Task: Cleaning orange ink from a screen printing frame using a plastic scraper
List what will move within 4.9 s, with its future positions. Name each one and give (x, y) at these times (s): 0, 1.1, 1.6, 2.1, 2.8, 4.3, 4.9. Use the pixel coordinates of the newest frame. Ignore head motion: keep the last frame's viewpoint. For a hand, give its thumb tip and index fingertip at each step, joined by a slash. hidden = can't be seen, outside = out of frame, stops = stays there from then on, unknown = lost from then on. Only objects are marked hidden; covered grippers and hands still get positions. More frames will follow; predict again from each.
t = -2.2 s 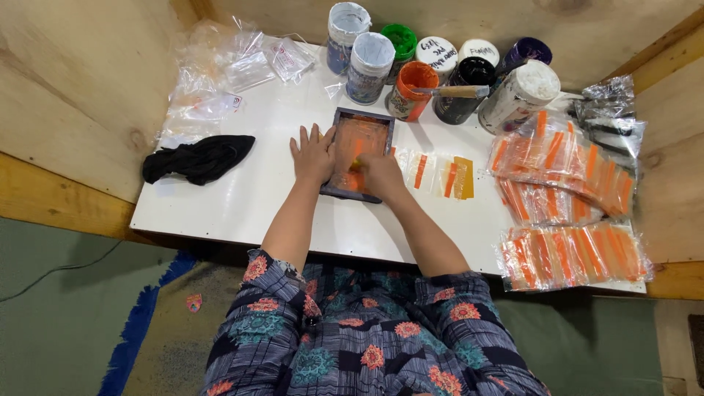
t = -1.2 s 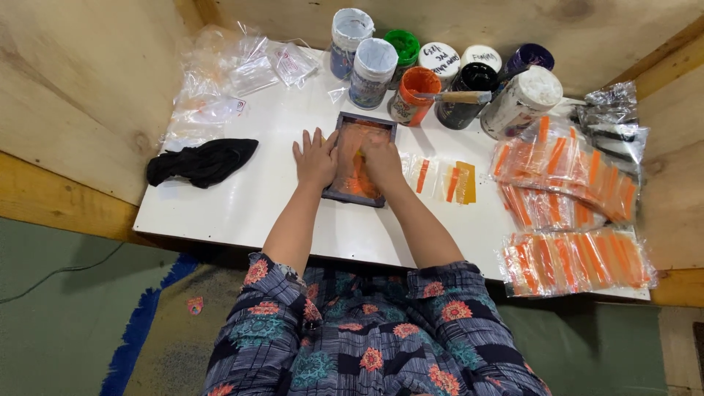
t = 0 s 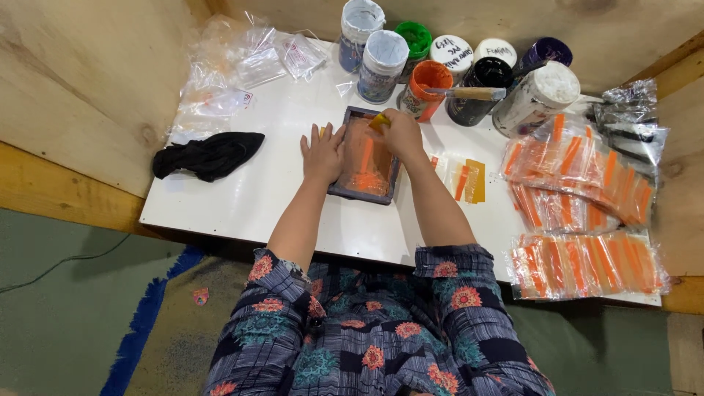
small yellow plastic scraper: (378, 122) (360, 169) (372, 151) (376, 121) (364, 160) (365, 163) (361, 175)
right hand: (380, 128)/(376, 118) (365, 174)/(362, 172) (370, 154)/(366, 146) (379, 124)/(376, 119) (368, 161)/(366, 162) (371, 171)/(367, 166) (367, 179)/(362, 174)

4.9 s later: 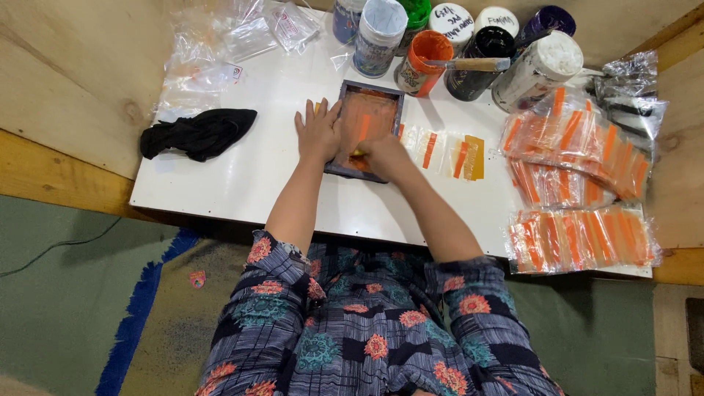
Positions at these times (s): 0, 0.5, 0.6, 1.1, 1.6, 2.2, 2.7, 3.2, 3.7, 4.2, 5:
small yellow plastic scraper: (357, 153) (371, 100) (369, 100) (359, 134) (372, 99) (349, 141) (377, 98) (363, 126) (357, 145) (382, 120) (377, 120)
right hand: (363, 157)/(358, 152) (376, 102)/(373, 91) (375, 103)/(370, 94) (362, 149)/(358, 133) (372, 105)/(368, 100) (355, 149)/(355, 149) (377, 102)/(373, 97) (367, 129)/(361, 127) (362, 150)/(355, 147) (383, 121)/(382, 111) (379, 124)/(378, 122)

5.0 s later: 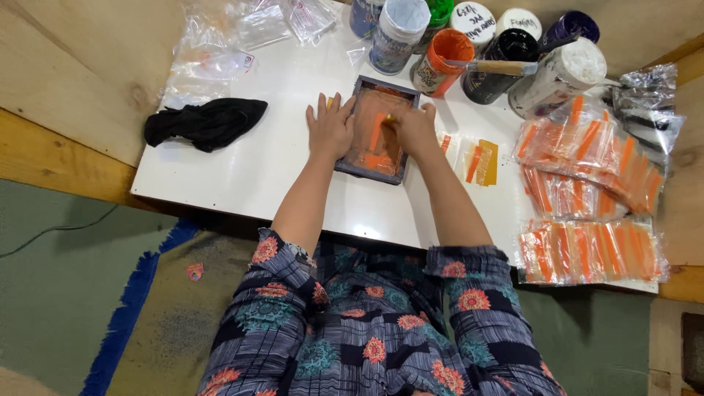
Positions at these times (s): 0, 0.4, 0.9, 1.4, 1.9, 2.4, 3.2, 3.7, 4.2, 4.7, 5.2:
small yellow plastic scraper: (389, 120) (378, 151) (389, 102) (374, 130) (367, 146) (383, 91) (368, 141) (392, 99) (375, 136) (368, 155) (379, 160)
right hand: (391, 123)/(390, 121) (385, 153)/(381, 151) (393, 104)/(391, 95) (374, 141)/(373, 129) (371, 148)/(362, 145) (385, 93)/(383, 99) (370, 149)/(370, 143) (395, 99)/(387, 98) (381, 139)/(379, 139) (374, 155)/(370, 153) (391, 163)/(381, 155)

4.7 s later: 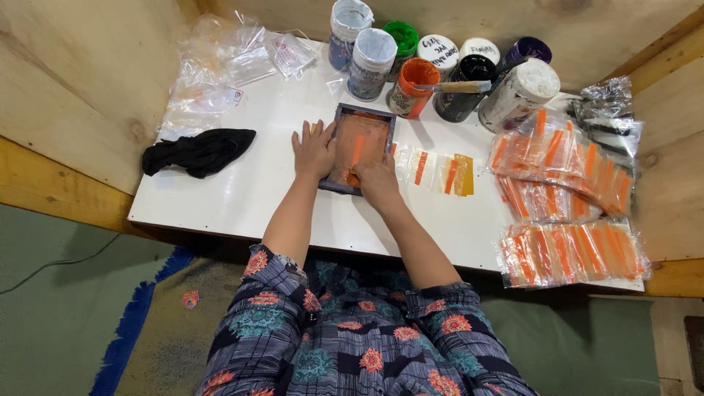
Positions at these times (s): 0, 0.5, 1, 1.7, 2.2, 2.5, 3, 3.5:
right hand: (359, 175)/(356, 174) (373, 180)/(364, 173) (376, 180)/(368, 170) (356, 193)/(356, 186) (414, 163)/(411, 158) (414, 162)/(407, 166) (407, 164)/(408, 168) (407, 163)/(408, 166)

